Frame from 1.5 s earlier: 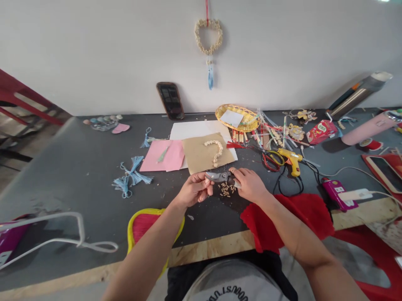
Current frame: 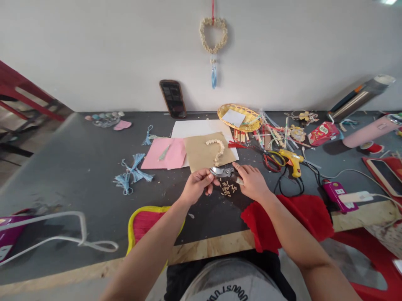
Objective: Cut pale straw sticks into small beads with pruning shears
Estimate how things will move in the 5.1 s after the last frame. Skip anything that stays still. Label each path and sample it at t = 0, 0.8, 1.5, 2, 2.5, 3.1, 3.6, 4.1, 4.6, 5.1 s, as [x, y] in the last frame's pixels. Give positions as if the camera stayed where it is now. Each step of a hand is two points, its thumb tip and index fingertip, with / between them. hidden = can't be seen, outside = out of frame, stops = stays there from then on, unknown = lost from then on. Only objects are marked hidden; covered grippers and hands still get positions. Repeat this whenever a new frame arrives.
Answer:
pruning shears: [232, 174] [232, 179] [233, 175] [232, 177] [231, 177] [250, 154] [249, 158] [260, 152] [240, 163] [230, 171]
pale straw stick: [214, 176] [213, 182] [214, 178] [212, 180] [211, 179] [213, 175] [214, 174] [214, 171] stops
left hand: [215, 175]/[213, 180] [214, 183]/[214, 189] [216, 177]/[214, 182] [214, 180]/[214, 185] [212, 181]/[212, 186] [212, 177]/[214, 180] [214, 177]/[215, 177] [213, 174]/[213, 175] stops
right hand: [239, 178]/[233, 164] [240, 181]/[230, 169] [241, 179]/[234, 165] [240, 179]/[232, 166] [240, 178]/[231, 168] [249, 166]/[256, 154] [250, 167]/[252, 164] [257, 158]/[254, 156] [247, 176]/[242, 170] [242, 183]/[233, 174]

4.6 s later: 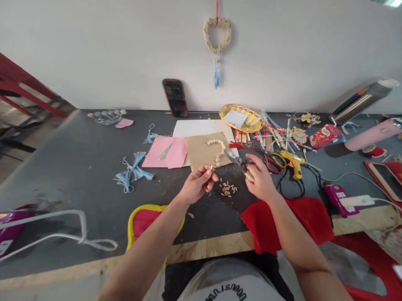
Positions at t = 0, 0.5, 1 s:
pruning shears: [241, 164] [231, 171] [229, 170]
right hand: [248, 176]/[243, 171] [242, 184]/[234, 175] [240, 183]/[232, 175]

